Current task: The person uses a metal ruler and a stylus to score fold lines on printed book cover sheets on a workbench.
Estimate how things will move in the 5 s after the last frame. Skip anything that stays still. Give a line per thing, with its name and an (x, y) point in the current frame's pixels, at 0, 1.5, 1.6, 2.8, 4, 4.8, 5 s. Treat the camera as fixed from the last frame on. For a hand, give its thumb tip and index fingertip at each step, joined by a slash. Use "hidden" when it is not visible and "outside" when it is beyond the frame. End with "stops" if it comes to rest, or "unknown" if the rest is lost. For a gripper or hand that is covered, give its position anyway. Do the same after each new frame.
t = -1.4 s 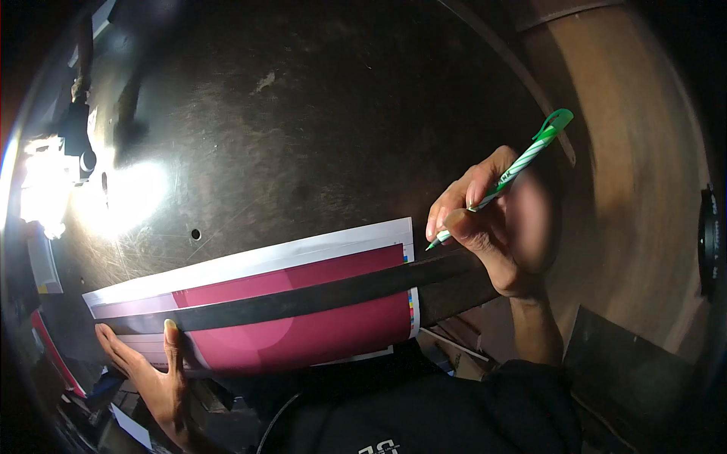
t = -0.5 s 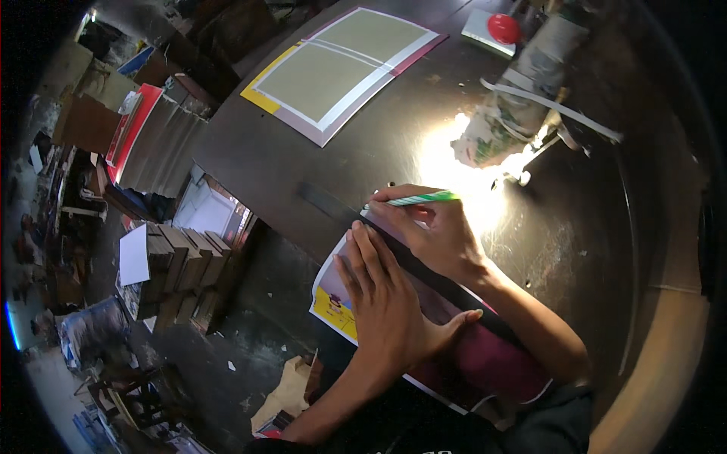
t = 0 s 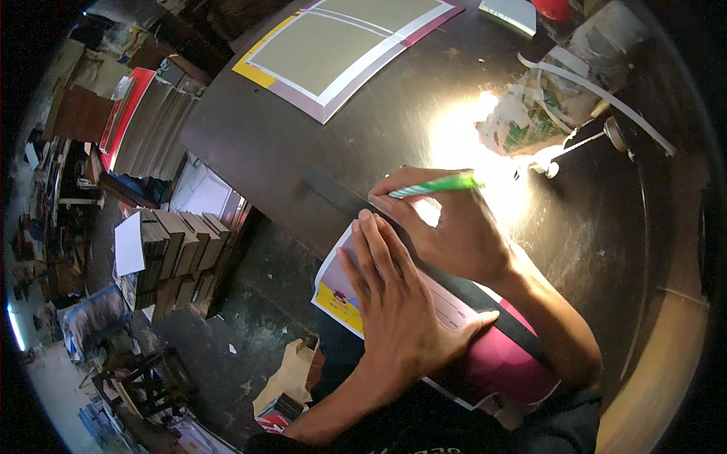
green and white striped pen: (423, 188) (492, 256) (395, 177) (552, 399) (639, 270) (643, 361) (636, 365)
long metal ruler: (437, 272) (481, 291) (463, 285) (541, 284) (630, 236) (634, 294) (633, 314)
maroon and yellow printed book cover sheet: (437, 323) (437, 323) (437, 323) (469, 258) (470, 272) (485, 270) (500, 230)
left hand: (484, 316)/(382, 223) (477, 302)/(381, 213) (480, 309)/(377, 217) (499, 276)/(486, 198) (514, 343)/(488, 280) (506, 324)/(486, 256) (497, 286)/(508, 188)
right hand: (386, 199)/(381, 191) (490, 277)/(488, 275) (406, 220)/(402, 212) (545, 387)/(562, 390) (628, 263)/(639, 269) (643, 341)/(638, 340) (632, 357)/(630, 361)

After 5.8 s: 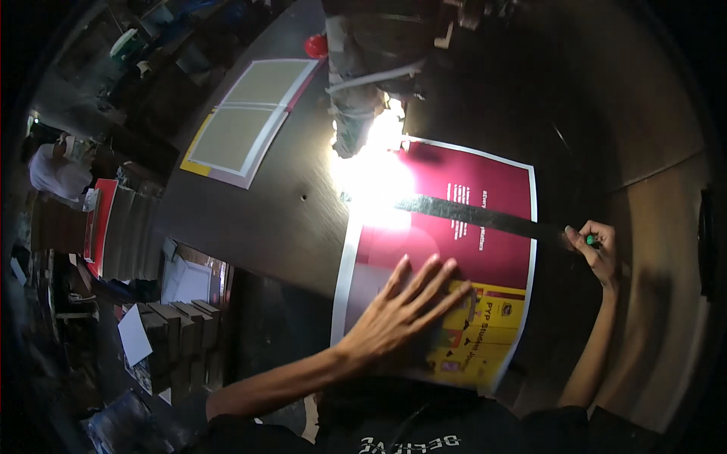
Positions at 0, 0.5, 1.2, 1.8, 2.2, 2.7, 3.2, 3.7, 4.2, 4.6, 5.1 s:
green and white striped pen: (592, 241) (568, 258) (552, 297) (502, 311) (506, 310) (505, 308) (505, 308) (533, 295) (546, 285) (588, 248) (563, 247)
long metal ruler: (488, 218) (462, 258) (443, 276) (411, 267) (410, 266) (409, 267) (410, 267) (411, 271) (500, 265) (507, 272) (499, 276)
maroon and yellow printed book cover sheet: (437, 278) (425, 306) (433, 318) (433, 328) stops
left hand: (424, 342)/(464, 283) (426, 347)/(449, 319) (353, 288)/(366, 267) (350, 291)/(365, 272) (352, 288)/(365, 268) (352, 297)/(361, 274) (354, 296)/(362, 275) (352, 294)/(358, 277) (431, 322)/(435, 290) (491, 339)/(493, 303) (474, 340)/(482, 308)
right hand: (571, 232)/(584, 249) (541, 251)/(562, 257) (504, 292)/(523, 264) (467, 301)/(472, 277) (471, 300)/(477, 280) (471, 302)/(477, 280) (472, 300)/(479, 282) (504, 275)/(508, 267) (516, 294)/(525, 291) (564, 257)/(562, 255) (530, 278)/(540, 260)

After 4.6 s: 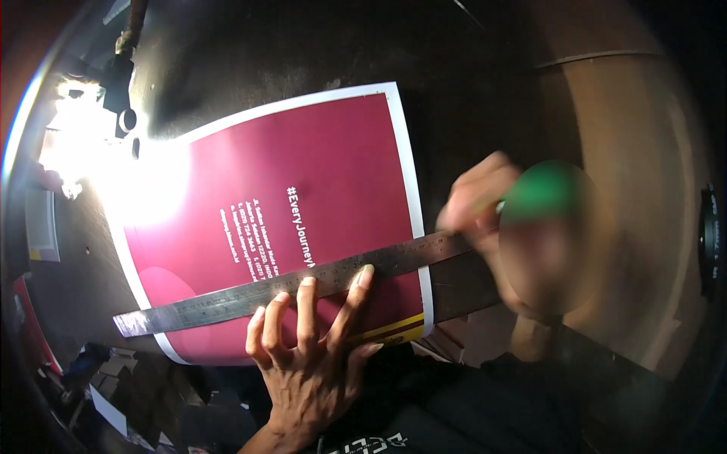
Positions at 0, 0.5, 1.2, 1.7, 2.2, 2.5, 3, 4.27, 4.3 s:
green and white striped pen: (517, 202) (459, 189) (465, 206) (463, 212) (461, 195) (463, 198) (475, 246) (325, 147) (307, 124)
long metal ruler: (341, 275) (331, 282) (330, 283) (329, 283) (322, 280) (323, 280) (323, 279) (243, 273) (243, 273)
maroon and yellow printed book cover sheet: (301, 323) (301, 323) (301, 323) (301, 323) (301, 323) (301, 323) (301, 323) (187, 295) (187, 293)
left hand: (369, 342)/(357, 289) (351, 340)/(345, 297) (358, 336)/(346, 302) (353, 335)/(343, 300) (344, 338)/(340, 299) (345, 338)/(340, 299) (349, 339)/(342, 296) (244, 361)/(195, 309) (246, 359)/(197, 308)
right hand: (458, 228)/(454, 220) (400, 257)/(409, 227) (393, 258)/(400, 232) (387, 258)/(394, 235) (383, 244)/(396, 216) (385, 247)/(396, 216) (382, 265)/(385, 252) (266, 197)/(274, 191) (252, 193)/(255, 181)

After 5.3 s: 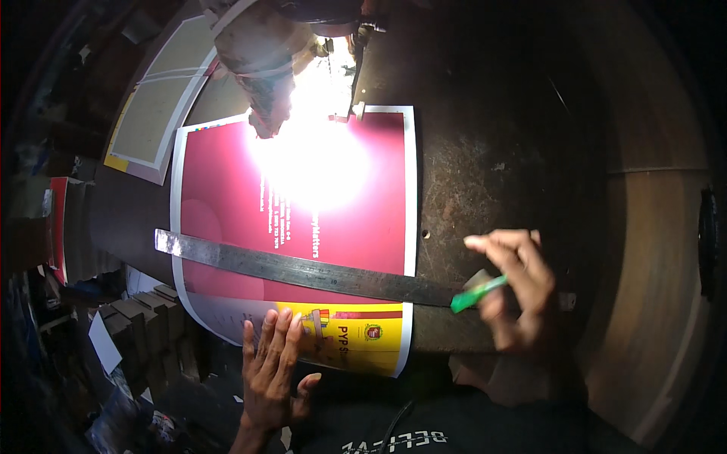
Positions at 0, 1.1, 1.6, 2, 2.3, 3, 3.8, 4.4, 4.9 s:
green and white striped pen: (488, 287) (542, 263) (474, 338) (468, 339) (472, 339) (474, 338) (481, 344) (520, 273) (592, 234)
long metal ruler: (363, 283) (393, 287) (361, 308) (370, 311) (371, 311) (353, 307) (354, 307) (432, 299) (411, 296)
maroon and yellow printed book cover sheet: (295, 284) (347, 134) (357, 139) stops
left hand: (319, 375)/(293, 322) (246, 298)/(243, 270) (268, 321)/(268, 300) unknown
right hand: (483, 280)/(478, 245) (497, 258)/(533, 258) (438, 312)/(460, 280) (434, 310)/(457, 279) (439, 310)/(460, 281) (439, 308)/(459, 278) (446, 311)/(463, 281) (484, 296)/(501, 293) (557, 259)/(553, 243)

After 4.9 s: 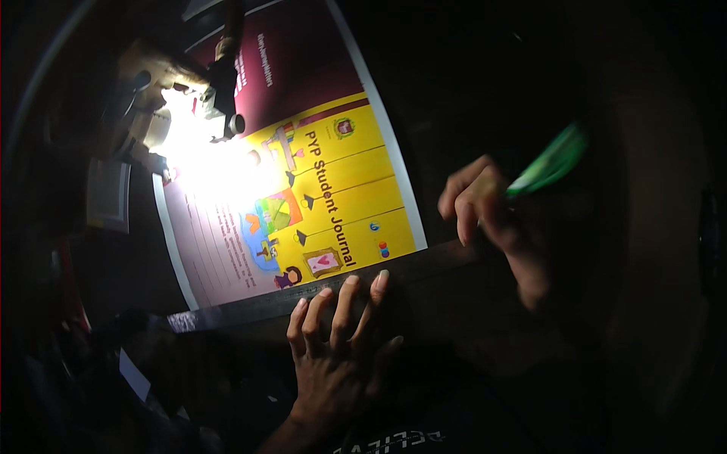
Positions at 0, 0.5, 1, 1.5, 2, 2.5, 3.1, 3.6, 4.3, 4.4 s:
green and white striped pen: (528, 179) (480, 196) (473, 202) (482, 211) (477, 185) (518, 171) (660, 333) (552, 25) (644, 269) (633, 303)
long metal ruler: (352, 280) (356, 291) (359, 284) (362, 287) (368, 282) (377, 284) (635, 309) (578, 241) (470, 158) (455, 149)
maroon and yellow printed book cover sheet: (273, 148) (273, 148) (273, 148) (273, 148) (273, 148) (273, 148) (266, 148) (257, 198) (251, 202) (241, 197)
left hand: (392, 343)/(380, 288) (406, 344)/(390, 294) (397, 336)/(387, 290) (401, 338)/(392, 293) (401, 338)/(391, 289) (359, 286)/(335, 235) (350, 197)/(374, 161) (286, 303)/(216, 265) (248, 292)/(162, 282) (247, 291)/(162, 284)
right hand: (478, 222)/(473, 202) (415, 259)/(426, 248) (407, 252)/(414, 244) (410, 251)/(419, 243) (428, 239)/(433, 228) (468, 216)/(452, 211) (643, 313)/(654, 306) (534, 26)/(554, 25) (621, 256)/(626, 235) (608, 290)/(617, 263)

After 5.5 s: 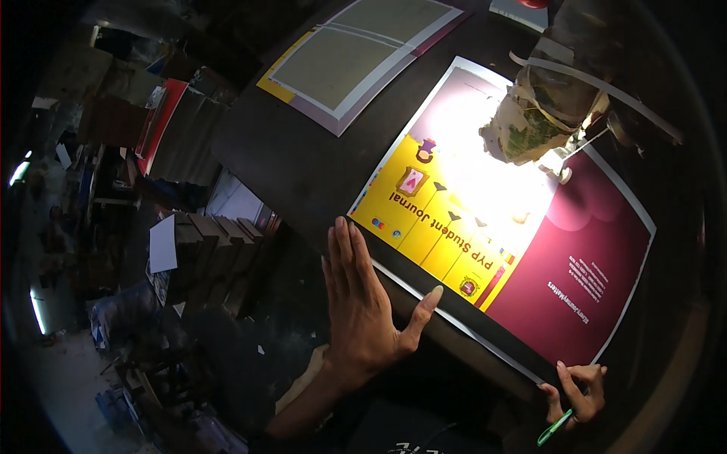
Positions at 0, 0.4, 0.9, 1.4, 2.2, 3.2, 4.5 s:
green and white striped pen: (563, 419) (562, 420) (575, 429) (573, 434) stops
long metal ruler: (454, 306) (452, 307) (452, 330) (442, 342) (449, 338) (452, 334) (464, 332)
left hand: (427, 296)/(355, 228) (424, 297)/(353, 227) (396, 289)/(340, 215) (398, 297)/(330, 219) unknown
right hand: (540, 388)/(561, 364) (538, 392)/(560, 366) (554, 403)/(573, 384) (545, 406)/(565, 394) (548, 404)/(564, 389) (553, 406)/(568, 392) (554, 401)/(569, 390)

